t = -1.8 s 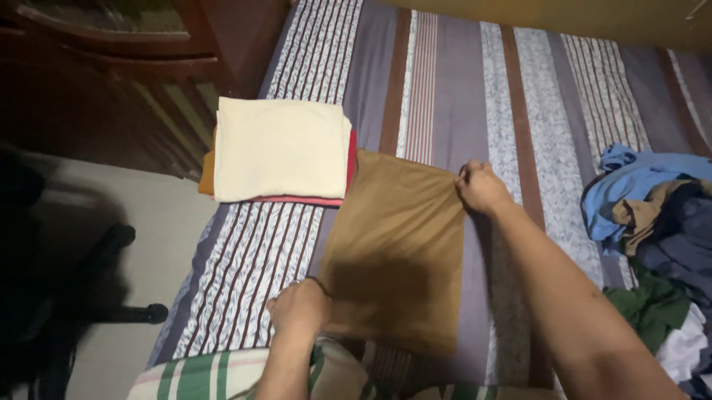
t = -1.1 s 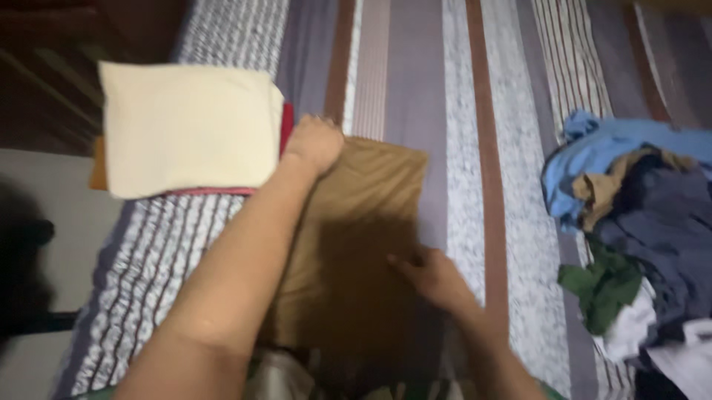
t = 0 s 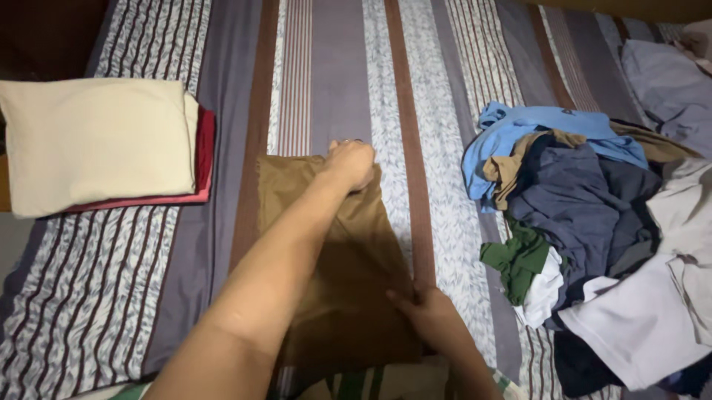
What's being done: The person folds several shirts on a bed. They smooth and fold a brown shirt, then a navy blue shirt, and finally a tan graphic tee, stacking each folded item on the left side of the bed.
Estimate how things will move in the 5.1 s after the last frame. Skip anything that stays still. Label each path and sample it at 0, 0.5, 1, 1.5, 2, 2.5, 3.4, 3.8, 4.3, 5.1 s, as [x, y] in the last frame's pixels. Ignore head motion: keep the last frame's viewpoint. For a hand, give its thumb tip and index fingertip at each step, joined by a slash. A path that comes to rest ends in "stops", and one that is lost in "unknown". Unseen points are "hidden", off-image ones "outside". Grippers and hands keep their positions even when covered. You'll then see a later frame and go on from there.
brown shirt: [339, 261] [356, 253] [352, 251] [355, 252] [354, 244] [351, 238] [354, 247] [352, 247] [348, 240] [355, 242]
left hand: [373, 167]/[370, 163] [412, 157]/[406, 144] [320, 152]/[311, 150] [298, 146]/[295, 141] [343, 269]/[315, 240] [291, 304]/[269, 304] [278, 319]/[265, 303] [280, 342]/[290, 292] [268, 317]/[285, 286] [272, 294]/[295, 281]
right hand: [391, 295]/[402, 295] [412, 285]/[423, 290] [432, 208]/[438, 215] [419, 178]/[427, 178] [375, 285]/[378, 245] [420, 322]/[409, 297] [418, 318]/[426, 285] [432, 335]/[410, 298] [424, 319]/[412, 289] [425, 312]/[410, 286]

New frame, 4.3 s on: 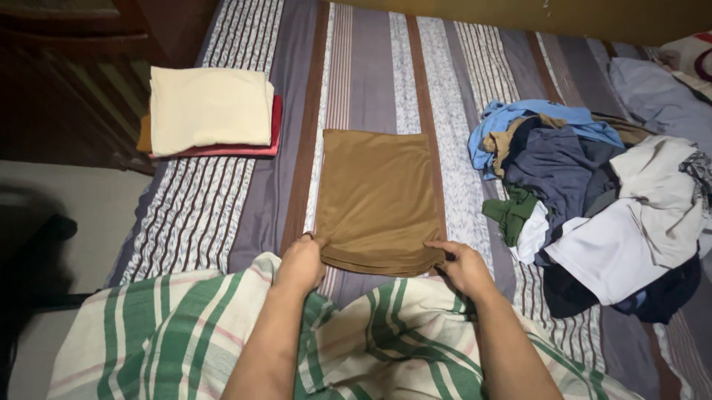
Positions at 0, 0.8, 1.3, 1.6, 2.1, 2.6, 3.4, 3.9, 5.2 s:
brown shirt: [378, 202] [383, 205] [382, 214] [382, 228] [386, 220] [386, 219] [384, 217] [382, 218] [376, 216]
left hand: [313, 263]/[326, 241] [316, 246]/[333, 238] [310, 255]/[324, 249] [316, 259]/[324, 246] [327, 213]/[333, 209] [325, 195]/[323, 201] [332, 177]/[319, 187] [336, 179]/[320, 189] [355, 206]/[337, 175]
right hand: [439, 269]/[429, 245] [440, 264]/[427, 244] [451, 279]/[432, 260] [457, 292]/[446, 285] [465, 244]/[457, 249] [451, 208]/[437, 217] [440, 188]/[445, 203] [433, 191]/[444, 200] [416, 202]/[420, 183]

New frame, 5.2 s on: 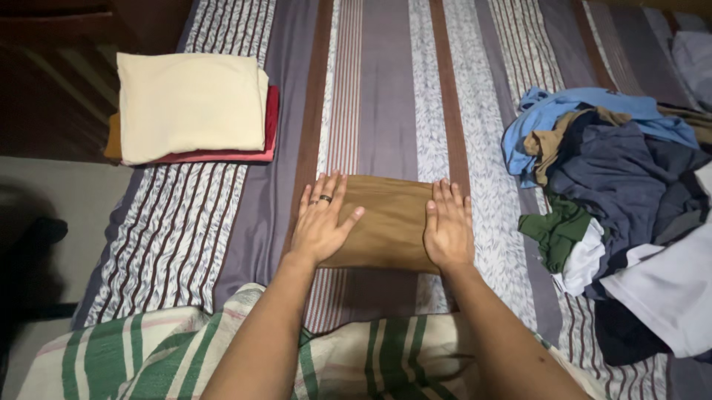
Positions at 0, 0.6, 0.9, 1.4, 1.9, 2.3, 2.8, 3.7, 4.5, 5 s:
brown shirt: [384, 222] [384, 222] [384, 222] [383, 224] [386, 219] [387, 233] [388, 232] [307, 161] [206, 97] [180, 75]
left hand: [360, 210]/[341, 173] [417, 228]/[412, 187] [373, 199]/[360, 163] [344, 204]/[306, 208] [340, 217]/[323, 234] [329, 231]/[322, 236] [332, 204]/[318, 218] [233, 129]/[231, 144] [117, 72]/[123, 85] [86, 47]/[98, 62]
right hand: [431, 204]/[437, 181] [433, 206]/[438, 183] [434, 207]/[439, 183] [433, 209]/[450, 185] [435, 226]/[447, 245] [446, 243]/[444, 262] [455, 237]/[451, 254] [387, 162]/[392, 177] [279, 85]/[290, 106] [247, 55]/[261, 77]

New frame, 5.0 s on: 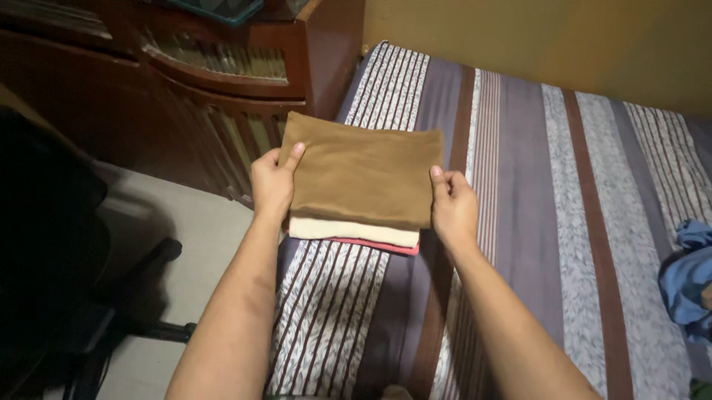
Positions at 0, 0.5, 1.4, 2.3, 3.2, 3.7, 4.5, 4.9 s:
brown shirt: [362, 172] [359, 189] [358, 183] [350, 173] [354, 188] stops
left hand: [302, 144]/[300, 153] [305, 166]/[297, 179] [373, 175]/[371, 148] [389, 213]/[371, 191] [386, 248]/[380, 196] [437, 324]/[406, 266] outside outside
right hand: [434, 168]/[434, 185] [430, 189]/[431, 196] [372, 178]/[383, 156] [439, 284]/[432, 251] [434, 309]/[435, 280] [459, 373]/[458, 335] outside outside

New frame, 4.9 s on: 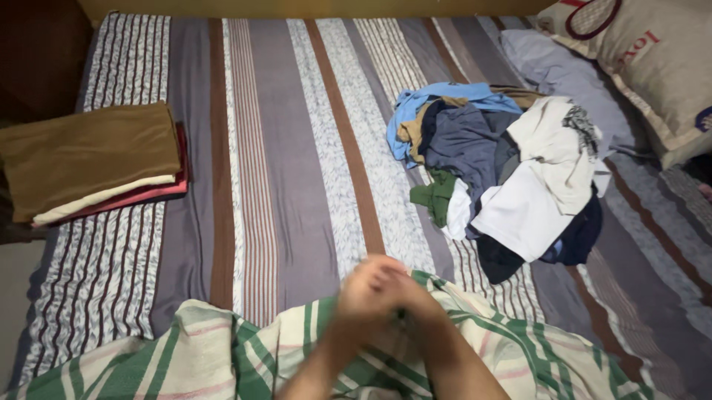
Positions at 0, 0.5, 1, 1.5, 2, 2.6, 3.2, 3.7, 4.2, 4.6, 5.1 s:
navy blue shirt: [431, 120] [431, 120] [431, 120] [431, 120] [431, 120] [431, 120] [435, 132] [463, 125] [467, 134] [418, 125] [336, 171]
left hand: [395, 281]/[398, 266] [405, 299]/[412, 290] [403, 272]/[406, 265] [371, 261]/[367, 239] [379, 255]/[374, 224] [397, 245]/[373, 211] [394, 261]/[372, 215] [401, 217]/[377, 192] [448, 199]/[402, 123] [308, 114]/[326, 93] [257, 80]/[291, 78]
right hand: [361, 289]/[349, 264] [364, 276]/[354, 264] [376, 262]/[357, 255] [376, 264]/[372, 260] [379, 258]/[374, 256] [423, 159]/[438, 155] [437, 149]/[441, 149] [556, 98]/[557, 101] [624, 73]/[615, 70] outside/[690, 31] [310, 204]/[358, 138]

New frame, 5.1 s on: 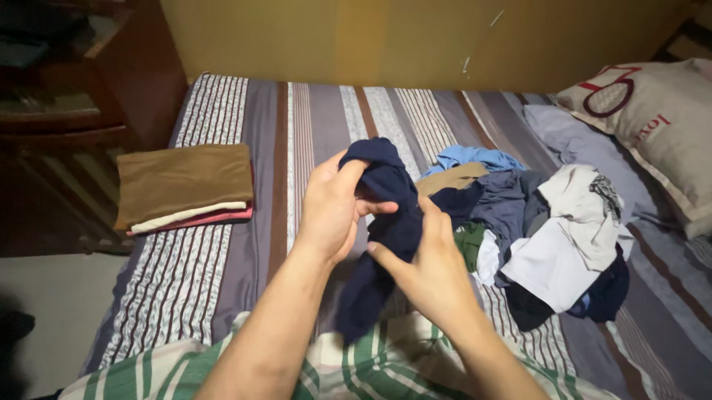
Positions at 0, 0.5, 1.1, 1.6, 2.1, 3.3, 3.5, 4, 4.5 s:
navy blue shirt: [384, 228] [351, 239] [328, 286] [328, 298] [328, 298] [328, 298] [328, 298] [348, 300] [372, 300]
tan graphic tee: [451, 180] [451, 180] [451, 180] [451, 180] [451, 180] [451, 180] [451, 180] [527, 202] [541, 195]
white garment: [551, 267] [551, 267] [551, 267] [553, 280] [619, 274] [697, 218] stops
slate blue shirt: [501, 202] [501, 202] [501, 202] [501, 202] [548, 215] [578, 223] [589, 226] [589, 226] [583, 243]
left hand: [364, 157]/[386, 157] [245, 140]/[265, 147] [319, 202]/[327, 202] [414, 283]/[407, 256] [552, 300]/[554, 243] [551, 318]/[563, 281] [464, 247]/[460, 213] [519, 251]/[503, 226] [527, 296]/[485, 234]
right hand: [381, 251]/[422, 202] [419, 274]/[385, 252] [387, 299]/[369, 268] [525, 273]/[524, 265] [603, 278]/[618, 259] [640, 286]/[634, 278] outside/[711, 304] [561, 337]/[548, 270] [599, 314]/[607, 262]

